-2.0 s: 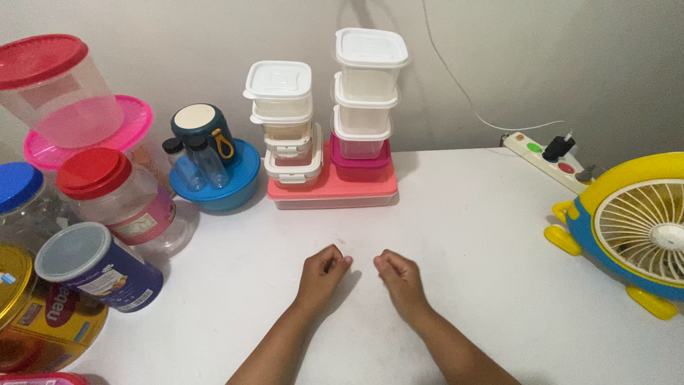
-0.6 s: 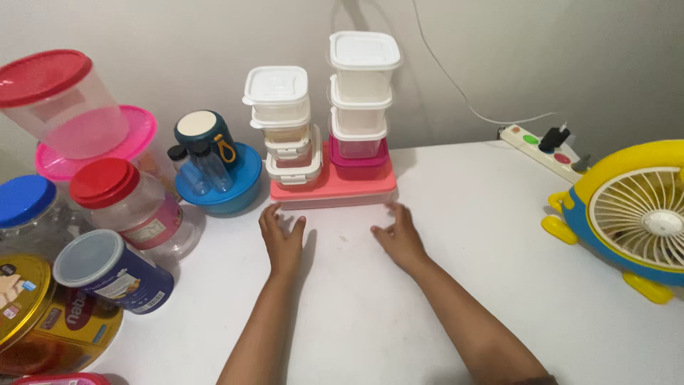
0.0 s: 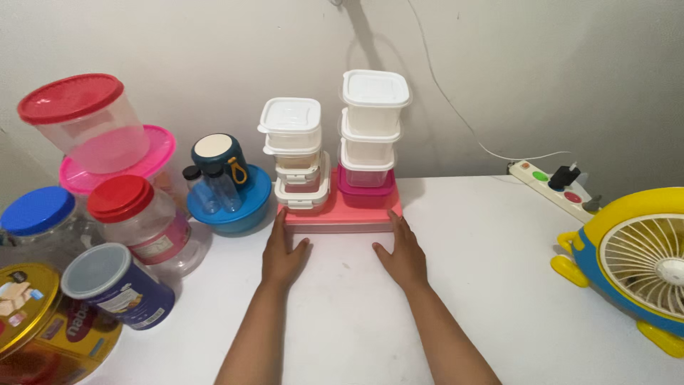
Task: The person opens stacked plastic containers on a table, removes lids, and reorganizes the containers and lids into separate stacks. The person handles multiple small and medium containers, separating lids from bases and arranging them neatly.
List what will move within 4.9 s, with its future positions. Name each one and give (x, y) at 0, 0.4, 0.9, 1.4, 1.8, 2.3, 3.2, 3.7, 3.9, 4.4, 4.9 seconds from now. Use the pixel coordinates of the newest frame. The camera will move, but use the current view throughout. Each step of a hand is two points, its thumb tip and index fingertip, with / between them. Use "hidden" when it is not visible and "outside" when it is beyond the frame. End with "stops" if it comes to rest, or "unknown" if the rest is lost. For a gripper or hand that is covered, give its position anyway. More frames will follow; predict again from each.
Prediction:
large flat container with coral lid: (338, 211) (337, 216) (334, 213) (339, 220) (335, 228) (334, 253) (330, 228) stops
small clear square container: (293, 137) (289, 141) (290, 142) (291, 147) (287, 158) (284, 190) (287, 173) (286, 169) (269, 174) (337, 318) (335, 315)
small white square lid: (290, 114) (284, 119) (288, 119) (289, 123) (286, 133) (282, 162) (285, 146) (284, 142) (267, 156) (336, 302) (336, 299)
small yellow-stained square container: (296, 159) (293, 165) (292, 163) (294, 167) (290, 173) (283, 195) (283, 169) stops
small white square lid: (293, 150) (289, 154) (290, 153) (291, 157) (287, 164) (281, 189) (281, 148) stops
small clear rectangular container: (298, 179) (296, 184) (296, 182) (297, 186) (292, 193) (286, 218) (286, 191) stops
small white-rimmed clip lid: (298, 171) (295, 175) (295, 174) (297, 178) (291, 184) (286, 209) (285, 184) stops
large square container with white lid: (374, 105) (372, 111) (375, 108) (378, 109) (376, 109) (379, 128) (369, 104) stops
medium square container with white lid: (370, 144) (368, 151) (368, 149) (372, 150) (371, 155) (373, 176) (364, 150) stops
small square container with white lid: (367, 172) (365, 178) (364, 175) (368, 178) (367, 183) (368, 207) (360, 181) stops
magenta square container: (366, 192) (364, 198) (363, 195) (366, 199) (365, 205) (367, 231) (359, 205) stops
medium rectangular container with clip lid: (302, 195) (300, 200) (299, 198) (301, 203) (295, 211) (290, 238) (290, 210) stops
left hand: (307, 243)/(282, 209) (293, 238)/(281, 217) (285, 220)/(281, 220) (287, 227)/(283, 226) (282, 239)/(277, 241) (274, 269)/(269, 272) (273, 235)/(247, 214) (282, 162)/(262, 127) (266, 189)/(234, 145) (333, 326)/(304, 272) (332, 332)/(302, 264)
right hand: (375, 246)/(391, 211) (375, 247)/(389, 218) (377, 243)/(389, 216) (382, 250)/(395, 221) (384, 265)/(394, 234) (385, 297)/(398, 261) (380, 277)/(396, 238) (385, 273)/(397, 239) (386, 274)/(398, 240) (382, 269)/(394, 234) (316, 336)/(317, 294)

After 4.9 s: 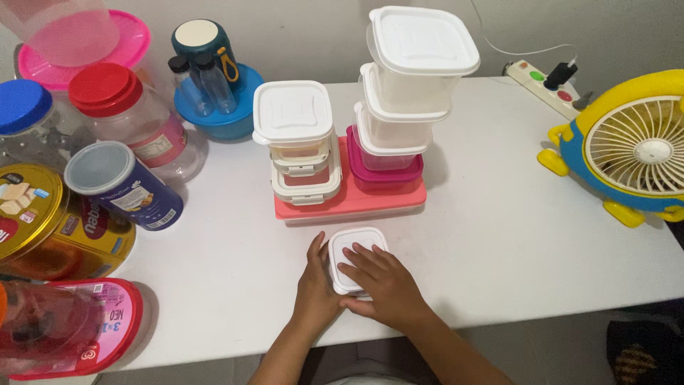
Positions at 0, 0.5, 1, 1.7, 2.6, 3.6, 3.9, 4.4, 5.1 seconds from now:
small clear square container: (358, 273) (360, 274) (360, 275) (355, 275) (356, 267) (265, 267) stops
small white square lid: (358, 259) (360, 261) (364, 261) (466, 229) stops
small yellow-stained square container: (296, 147) (296, 147) (296, 147) (296, 147) (296, 147) (296, 147) (297, 143) (316, 176) (375, 284)
small white square lid: (292, 111) (292, 111) (292, 111) (292, 111) (292, 111) (292, 111) (290, 108) (312, 151) (375, 270)
left hand: (359, 296)/(323, 232) (353, 293)/(312, 229) (357, 289)/(311, 229) (362, 300)/(322, 241) (344, 298)/(337, 251) (249, 242)/(229, 190) (271, 151)/(266, 114) (280, 209)/(284, 190) (361, 300)/(364, 295)
right hand: (345, 303)/(343, 265) (342, 304)/(346, 267) (340, 291)/(348, 268) (490, 201)/(484, 206) (482, 205)/(489, 204) (481, 203)/(490, 202) (482, 205)/(490, 203) (480, 207)/(488, 204) (469, 207)/(476, 198)

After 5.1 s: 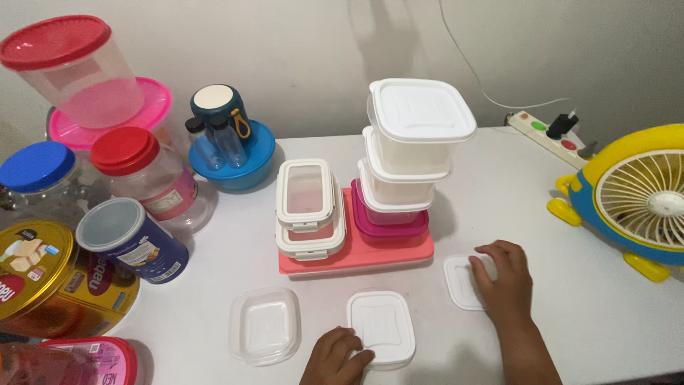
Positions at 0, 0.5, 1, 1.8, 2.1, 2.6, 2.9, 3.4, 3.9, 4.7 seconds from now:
small yellow-stained square container: (381, 341) (379, 342) (376, 339) (369, 330) (372, 330) (369, 333) (373, 329) (373, 327) (347, 327) (256, 316)
small white square lid: (381, 326) (379, 327) (376, 324) (392, 297) (478, 261) (477, 278) (480, 279) (476, 277) (469, 275) (469, 275)
left hand: (366, 360)/(369, 354) (369, 364)/(344, 309) (353, 359)/(339, 310) (363, 357)/(343, 309) (359, 359)/(347, 317) (355, 358)/(347, 316) (357, 358)/(346, 317) (360, 356)/(349, 314) (334, 365)/(311, 316) (247, 354)/(221, 298)
right hand: (474, 260)/(480, 251) (357, 377)/(354, 323) (349, 370)/(345, 322) (381, 310)/(385, 296) (520, 242)/(508, 238) (501, 251)/(496, 256) (496, 251)/(495, 256) (472, 271)/(481, 257) (439, 290)/(439, 266) (287, 330)/(287, 292)

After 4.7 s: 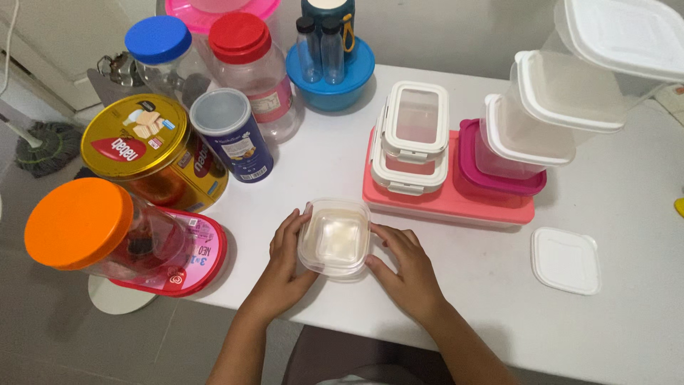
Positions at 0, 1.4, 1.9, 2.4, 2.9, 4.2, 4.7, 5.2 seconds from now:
small yellow-stained square container: (336, 237) (314, 239) stops
small clear rectangular container: (414, 133) (414, 133) (415, 132) (440, 221) (447, 278) (443, 278) (439, 280) (436, 281)
small white-rimmed clip lid: (416, 119) (416, 119) (417, 119) (444, 210) (450, 270) (446, 272) (442, 274) (439, 274)
left hand: (320, 269)/(307, 212) (296, 257)/(284, 213) (287, 263)/(264, 220) (364, 314)/(349, 275) (425, 318)/(419, 264) (445, 280)/(432, 231) (436, 274)/(434, 231) (429, 260)/(437, 250)
right hand: (366, 259)/(371, 224) (392, 221)/(401, 187) (409, 163)/(412, 131) (455, 261)/(457, 245) (455, 314)/(452, 295) (470, 264)/(464, 255) (461, 278)/(465, 276) (454, 311)/(454, 315)

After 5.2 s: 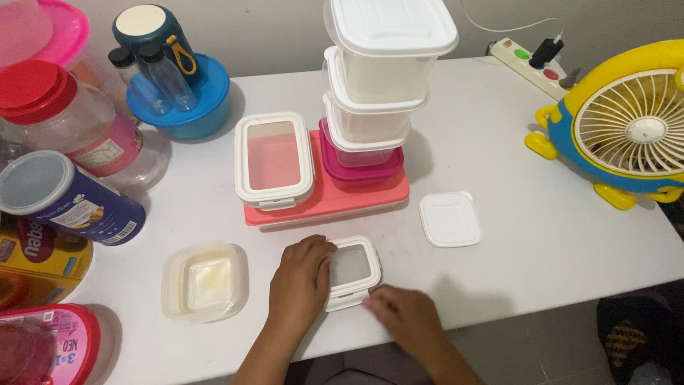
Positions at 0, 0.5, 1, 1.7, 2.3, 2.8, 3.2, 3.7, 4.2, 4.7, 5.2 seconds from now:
small clear rectangular container: (342, 278) (343, 273) (342, 274) (334, 277) (337, 275) (332, 269) (333, 266) (331, 266) (334, 267) (329, 268) (322, 266)
small white-rimmed clip lid: (342, 271) (343, 267) (342, 267) (334, 272) (337, 270) (332, 263) (333, 260) (332, 260) (335, 260) (328, 261) (322, 261)
left hand: (327, 262)/(332, 249) (327, 262)/(333, 249) (327, 261)/(333, 251) (327, 273)/(347, 266) (330, 273)/(350, 266) (326, 269)/(335, 249) (322, 269)/(341, 249) (323, 273)/(344, 253) (326, 271)/(345, 252) (306, 299)/(269, 244) (313, 298)/(258, 236)
right hand: (369, 299)/(373, 301) (370, 246)/(370, 254) (370, 251)/(379, 257) (372, 292)/(363, 291) (353, 261)/(354, 242) (351, 292)/(358, 275) (352, 300)/(360, 295) (365, 251)/(360, 248) (367, 250)/(370, 250) (341, 278)/(341, 225) (309, 298)/(282, 253)

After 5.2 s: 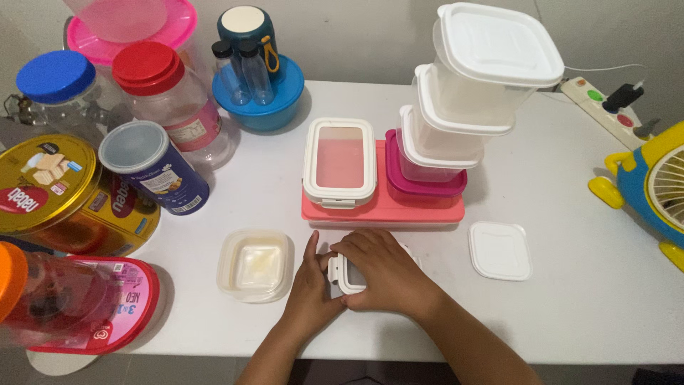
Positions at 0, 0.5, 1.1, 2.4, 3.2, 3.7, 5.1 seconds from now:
small clear rectangular container: (366, 273) (365, 282) (377, 273) (375, 276) (327, 259) stops
small white-rimmed clip lid: (370, 267) (378, 266) (540, 273) (565, 263) stops
large square container with white lid: (492, 67) (492, 67) (492, 67) (492, 67) (492, 67) (492, 67) (435, 295)
left hand: (351, 301)/(311, 231) (351, 303)/(316, 237) (359, 302)/(356, 257) (357, 308)/(348, 254) (347, 336)/(337, 286) (373, 330)/(379, 318) (413, 335)/(375, 262)
right hand: (352, 300)/(334, 251) (359, 299)/(346, 244) (548, 289)/(597, 262) (403, 307)/(404, 273) (352, 288)/(357, 257) (511, 136)/(564, 88) (431, 326)/(429, 316)

